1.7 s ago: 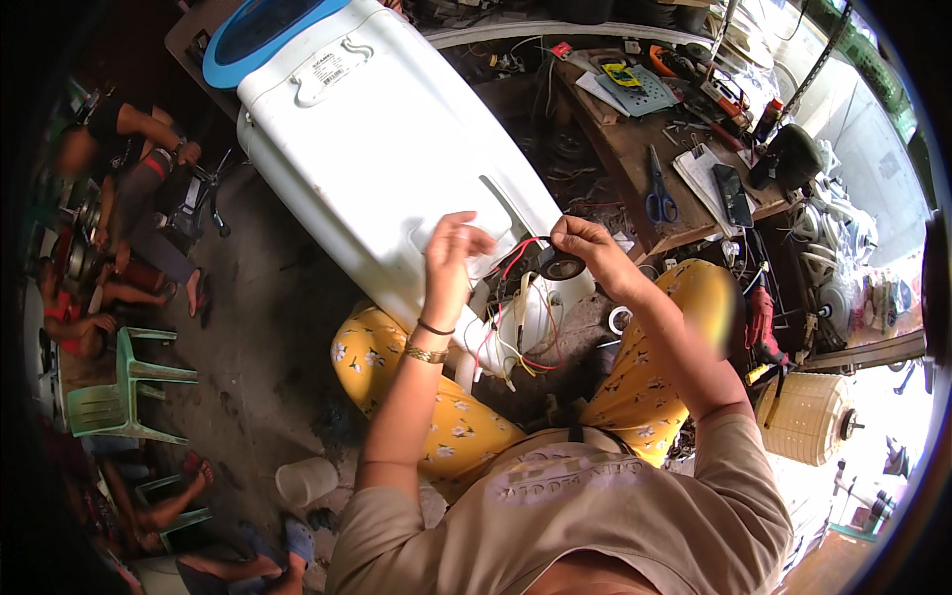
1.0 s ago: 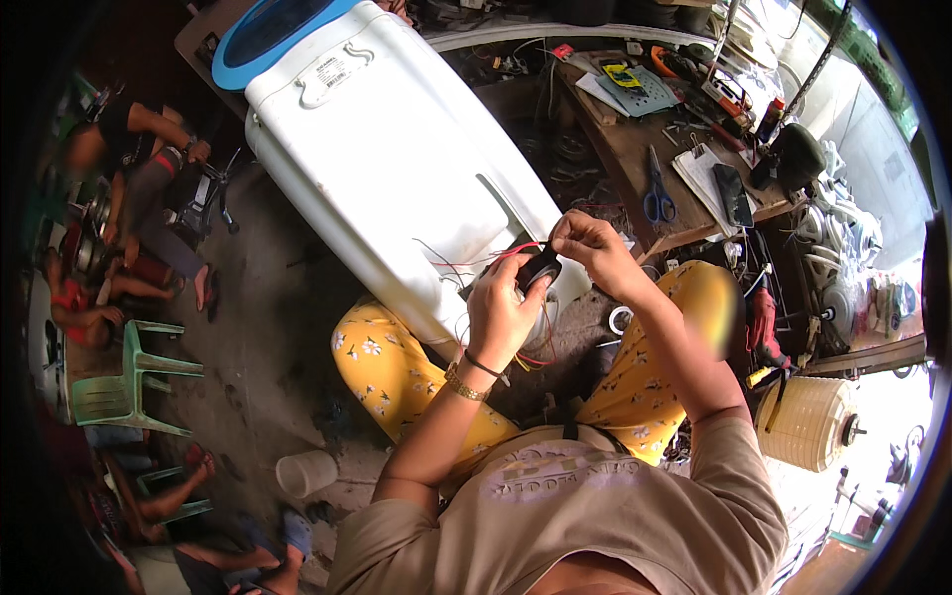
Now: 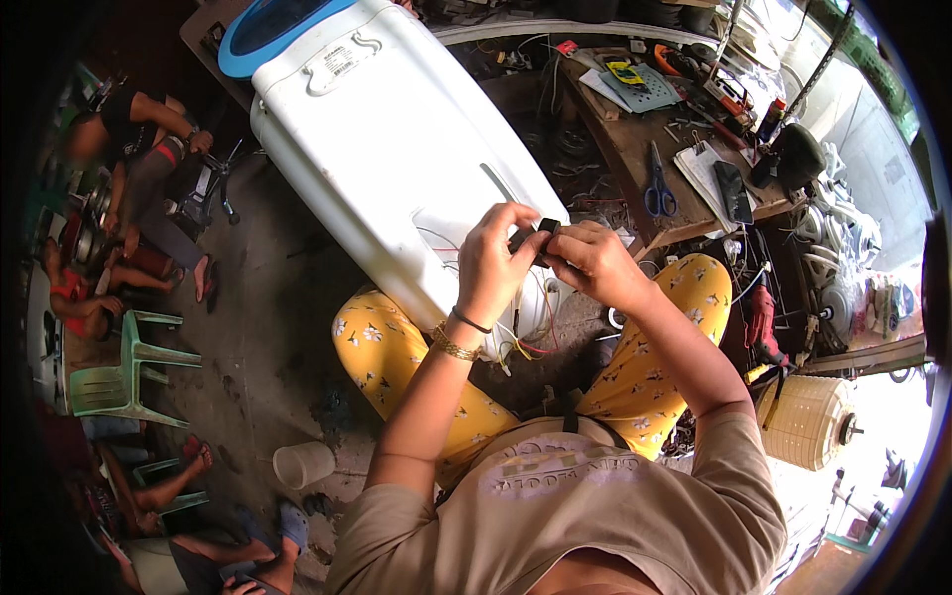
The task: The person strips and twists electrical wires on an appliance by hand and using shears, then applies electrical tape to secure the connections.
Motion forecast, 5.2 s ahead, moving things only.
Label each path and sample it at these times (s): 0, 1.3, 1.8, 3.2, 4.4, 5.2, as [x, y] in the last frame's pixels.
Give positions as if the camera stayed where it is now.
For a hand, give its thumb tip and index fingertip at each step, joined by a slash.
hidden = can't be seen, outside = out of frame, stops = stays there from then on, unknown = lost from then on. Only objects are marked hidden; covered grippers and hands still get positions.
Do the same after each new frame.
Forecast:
black electrical tape roll: [533, 241] [538, 233] [530, 241] [688, 193] stops
left hand: [533, 238]/[528, 215] [535, 188]/[519, 216] [528, 187]/[533, 211] [568, 211]/[541, 195] [523, 225]/[524, 233] [527, 232]/[524, 241]
right hand: [551, 266]/[553, 252] [528, 251]/[538, 220] [520, 259]/[531, 211] [544, 214]/[552, 237] [533, 239]/[541, 227] [538, 244]/[544, 231]

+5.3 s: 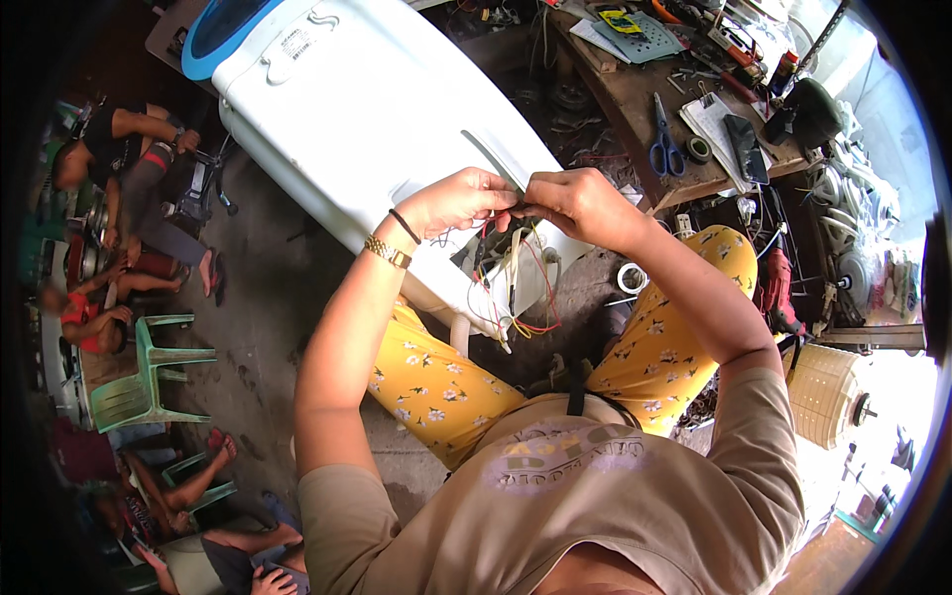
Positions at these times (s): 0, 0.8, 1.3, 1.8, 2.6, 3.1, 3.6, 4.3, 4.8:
bundle of colored appliance wires: [513, 266] [515, 266] [513, 272] [501, 287] [514, 276] [514, 275] [511, 274] [523, 266] [522, 262]
left hand: [515, 201]/[515, 212] [517, 191]/[516, 180] [492, 217]/[497, 184] [455, 206]/[463, 158] [509, 213]/[516, 224] [381, 208]/[393, 184] [459, 260]/[465, 249] [464, 295]/[487, 297] [460, 276]/[458, 259]
right hand: [529, 216]/[537, 201] [531, 189]/[542, 190] [519, 211]/[529, 211] [496, 255]/[488, 232] [543, 211]/[548, 201] [555, 291]/[560, 245] [544, 251]/[541, 242] [617, 211]/[600, 213] [625, 208]/[600, 204]

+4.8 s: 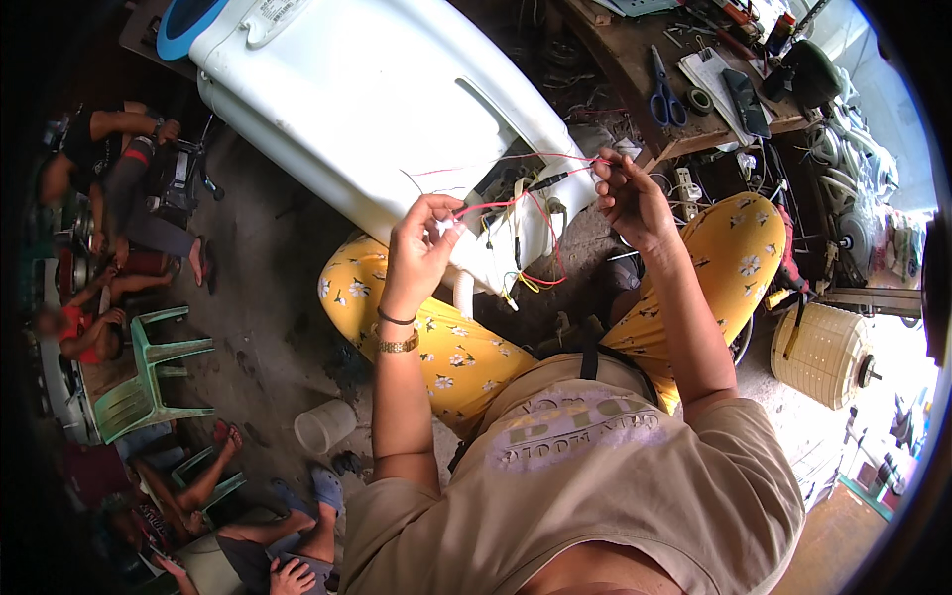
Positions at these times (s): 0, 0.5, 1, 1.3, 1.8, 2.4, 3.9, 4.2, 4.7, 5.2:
blue-handled shears: [663, 92] [663, 92] [663, 92] [662, 86] [674, 96] [616, 235] [595, 231] [592, 232] [582, 217] [583, 213]
bundle of colored appliance wires: [527, 211] [530, 202] [526, 203] [528, 209] [543, 205] [545, 215] [551, 224] [534, 223] stops
left hand: [462, 228]/[459, 211] [470, 199]/[467, 189] [496, 183]/[500, 177] [524, 155]/[528, 157] [544, 159]/[544, 156] [553, 172]/[549, 170] [551, 190]/[550, 184] [537, 174]/[538, 175] stops
right hand: [631, 156]/[604, 152] [664, 144]/[636, 141] [677, 146]/[655, 140] [658, 110]/[672, 98] [667, 112]/[672, 98] [608, 274]/[616, 241] [580, 274]/[585, 262] [583, 272]/[599, 233] [584, 260]/[601, 220] [591, 253]/[602, 213]

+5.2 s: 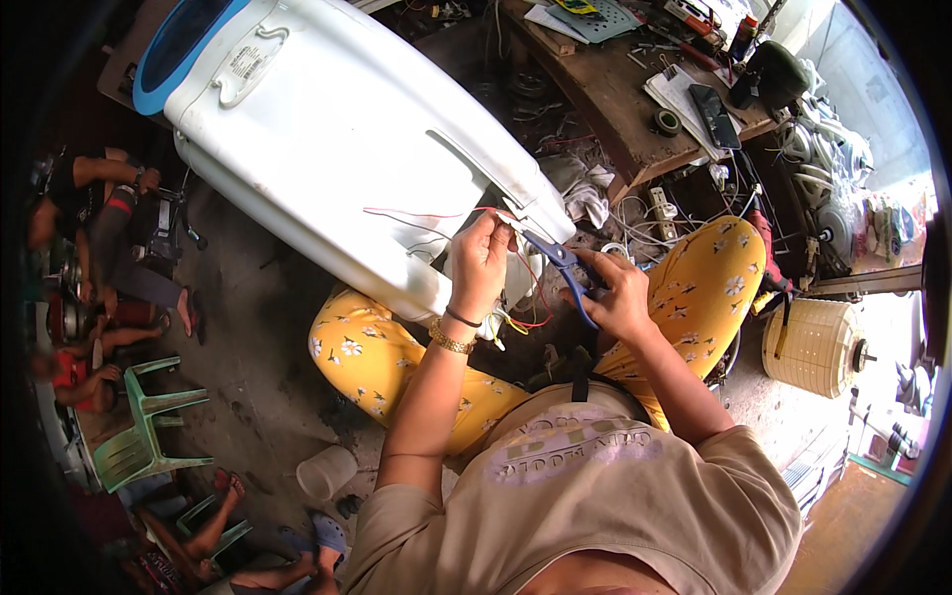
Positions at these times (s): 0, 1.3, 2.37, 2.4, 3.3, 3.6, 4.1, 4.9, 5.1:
blue-handled shears: [559, 257] [631, 139] [648, 142] stops
left hand: [510, 222]/[512, 226] [495, 211]/[509, 211] [495, 228]/[500, 219] [495, 228]/[500, 219] [502, 231]/[498, 226] [497, 228]/[501, 226] [501, 245]/[501, 239] [490, 262]/[504, 256] [489, 258]/[496, 252]
right hand: [571, 291]/[579, 251] [640, 161]/[649, 141] [517, 216]/[508, 209] [517, 215]/[508, 208] [515, 223]/[505, 208] [525, 231]/[504, 222] [520, 243]/[516, 234] [517, 256]/[521, 268] [515, 260]/[525, 265]

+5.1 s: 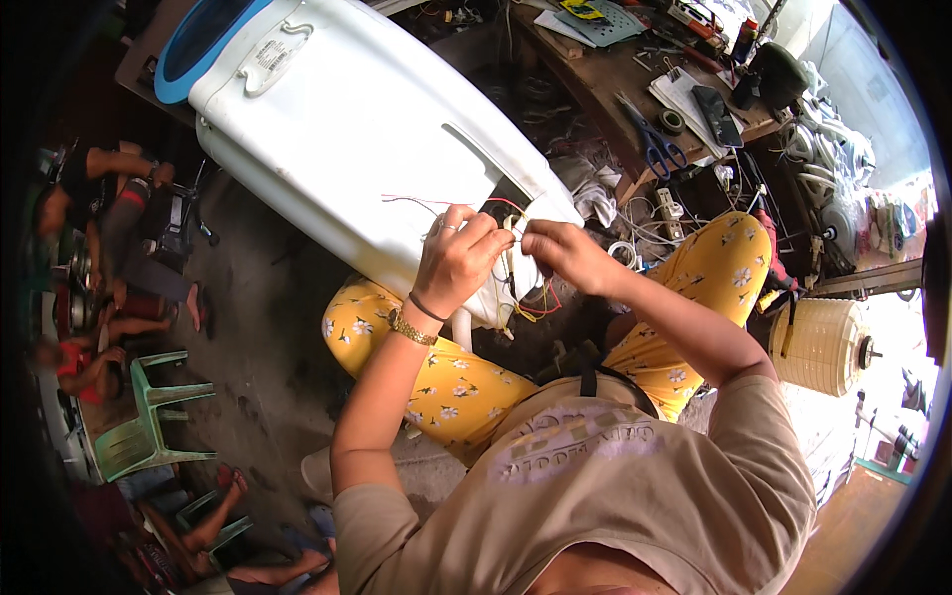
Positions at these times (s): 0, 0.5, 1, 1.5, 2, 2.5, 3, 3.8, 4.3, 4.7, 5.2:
bundle of colored appliance wires: [513, 266] [510, 267] [516, 271] [519, 267] [517, 261] [512, 266] [518, 268] [520, 278] [528, 254] [528, 254] [521, 265]
short red wire piece: hidden hidden hidden hidden hidden hidden hidden [590, 233] [630, 291] [659, 331] hidden
left hand: [500, 245]/[507, 238] [501, 238]/[504, 233] [520, 244]/[519, 245] [514, 234]/[512, 232] [505, 227]/[507, 230] [503, 228]/[508, 232] [505, 253]/[505, 254] [572, 243]/[575, 216] [524, 307]/[539, 299] [539, 352]/[564, 339] [486, 255]/[493, 255]
right hand: [525, 246]/[534, 252] [521, 245]/[522, 260] [543, 245]/[534, 235] [538, 232]/[538, 222] [528, 222]/[529, 215] [509, 234]/[508, 216] [518, 234]/[512, 226] [589, 237]/[590, 232] [605, 313]/[584, 303] [662, 343]/[643, 330] [742, 247]/[734, 253]

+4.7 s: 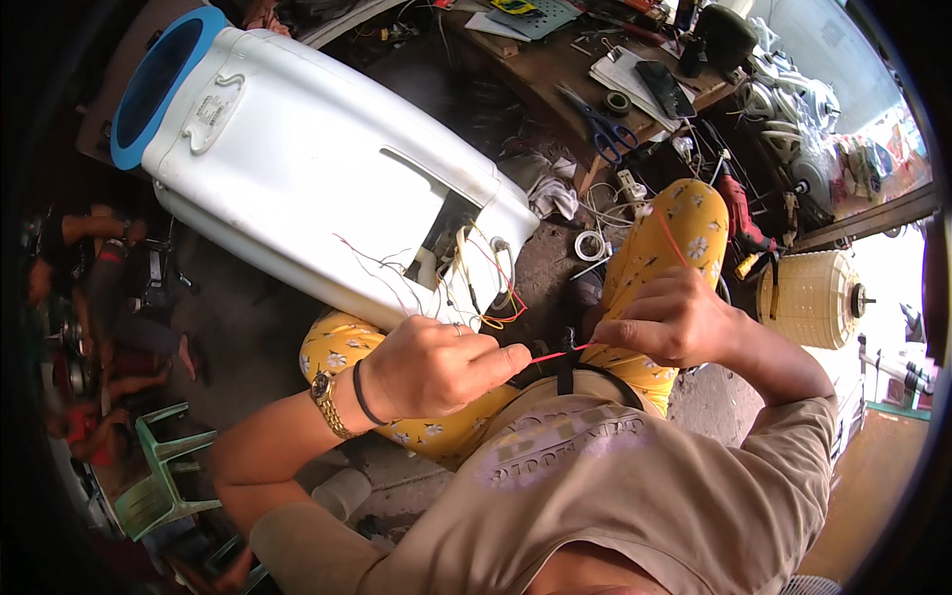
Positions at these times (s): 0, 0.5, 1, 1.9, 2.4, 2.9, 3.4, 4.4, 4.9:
bundle of colored appliance wires: [473, 271] [467, 282] [466, 281] [429, 260] [446, 273] [461, 291] [466, 285] [471, 283] [469, 275]
left hand: [496, 367]/[517, 351] [433, 277]/[441, 275] [463, 317]/[458, 313] [419, 327]/[405, 358] [424, 263]/[443, 289] [451, 261]/[452, 259] [462, 250]/[463, 256] [482, 209]/[483, 207] [476, 220]/[481, 214]
right hand: [625, 338]/[601, 328] [708, 219]/[702, 226] [499, 327]/[503, 309] [592, 238]/[596, 238] [496, 227]/[463, 192] [486, 254]/[488, 237] [501, 241]/[495, 228] [530, 264]/[529, 258] [505, 220]/[502, 212]

